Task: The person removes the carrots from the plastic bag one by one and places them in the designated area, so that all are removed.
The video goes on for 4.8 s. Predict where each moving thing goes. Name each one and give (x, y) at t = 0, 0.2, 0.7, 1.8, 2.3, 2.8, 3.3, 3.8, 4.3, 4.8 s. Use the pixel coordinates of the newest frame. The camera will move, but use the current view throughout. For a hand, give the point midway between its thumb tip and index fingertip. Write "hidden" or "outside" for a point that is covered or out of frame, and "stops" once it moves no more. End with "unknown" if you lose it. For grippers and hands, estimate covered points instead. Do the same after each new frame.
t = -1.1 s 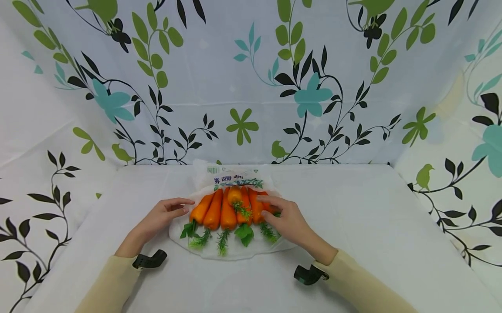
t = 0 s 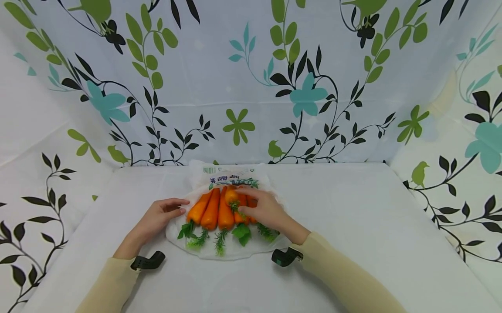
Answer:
light orange carrot with feathery leaves: (231, 197) (231, 197) (231, 197) (234, 199) (234, 199) (233, 198) (235, 197) (239, 199) (252, 197) (265, 197)
left hand: (184, 206) (184, 206) (184, 207) (185, 206) (185, 207) (185, 210) (184, 210) (184, 209) (176, 210) (177, 219)
right hand: (233, 200) (229, 200) (225, 199) (225, 202) (224, 202) (224, 202) (228, 203) (239, 206) (253, 205) (267, 207)

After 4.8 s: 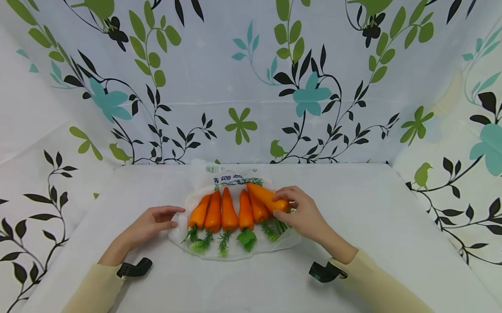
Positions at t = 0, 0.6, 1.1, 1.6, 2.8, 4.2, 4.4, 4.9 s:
light orange carrot with feathery leaves: (267, 197) (295, 198) (314, 191) (315, 195) (315, 199) (321, 198) stops
right hand: (269, 207) (302, 205) (316, 198) (317, 202) (320, 202) (283, 203) (274, 202) (257, 205)

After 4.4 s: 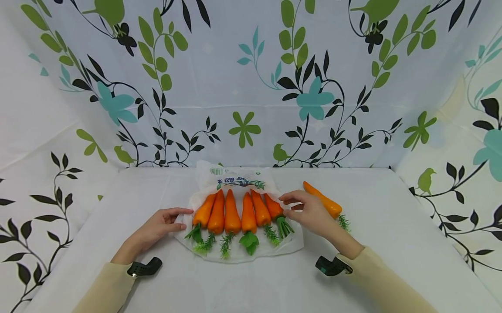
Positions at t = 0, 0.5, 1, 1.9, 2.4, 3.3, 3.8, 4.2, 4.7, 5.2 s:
orange carrot with feathery leaves: (260, 210) (260, 210) (260, 209) (250, 208) (250, 207) (255, 202) (268, 200) (284, 199) (311, 191) (333, 191)
right hand: (278, 205) (260, 208) (251, 214) (246, 219) (245, 216) (255, 210) (270, 207) (290, 205) (317, 196) (334, 194)

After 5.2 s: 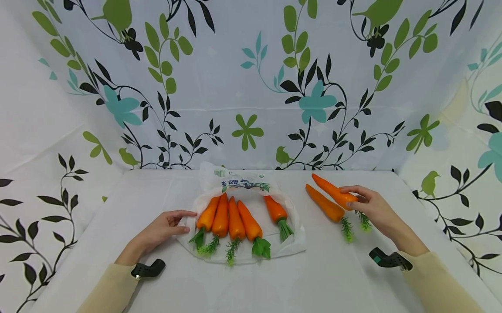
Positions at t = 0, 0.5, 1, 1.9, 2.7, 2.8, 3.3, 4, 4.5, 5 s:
orange carrot with feathery leaves: (336, 193) (339, 197) (335, 201) (325, 207) stops
right hand: (337, 196) (341, 200) (337, 204) (326, 213) (327, 210) (328, 209) (325, 204) (303, 207) (288, 209) (276, 211)

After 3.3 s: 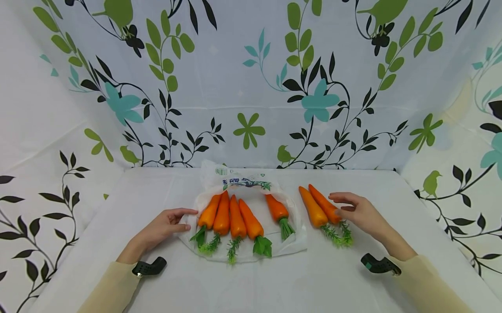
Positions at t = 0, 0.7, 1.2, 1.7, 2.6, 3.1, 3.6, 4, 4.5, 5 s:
dark orange carrot with green stalks: (276, 208) (276, 208) (276, 208) (276, 208) (272, 208) (269, 207) (263, 206) (258, 207) stops
right hand: (326, 204) (304, 207) (290, 209) (277, 211) (267, 217) (262, 213) (258, 217) stops

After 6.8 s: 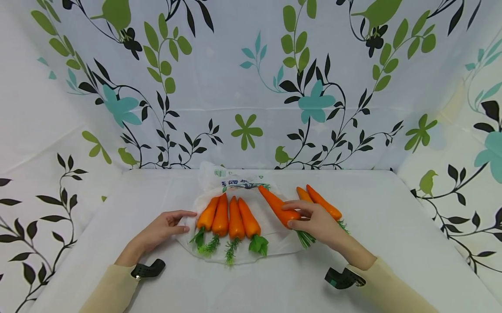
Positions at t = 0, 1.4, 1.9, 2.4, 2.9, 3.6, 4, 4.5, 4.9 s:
dark orange carrot with green stalks: (280, 208) (342, 198) (343, 202) (336, 204) stops
right hand: (280, 215) (341, 203) (342, 207) (337, 209) (341, 206) (330, 199) (309, 207) (287, 212) (274, 214)

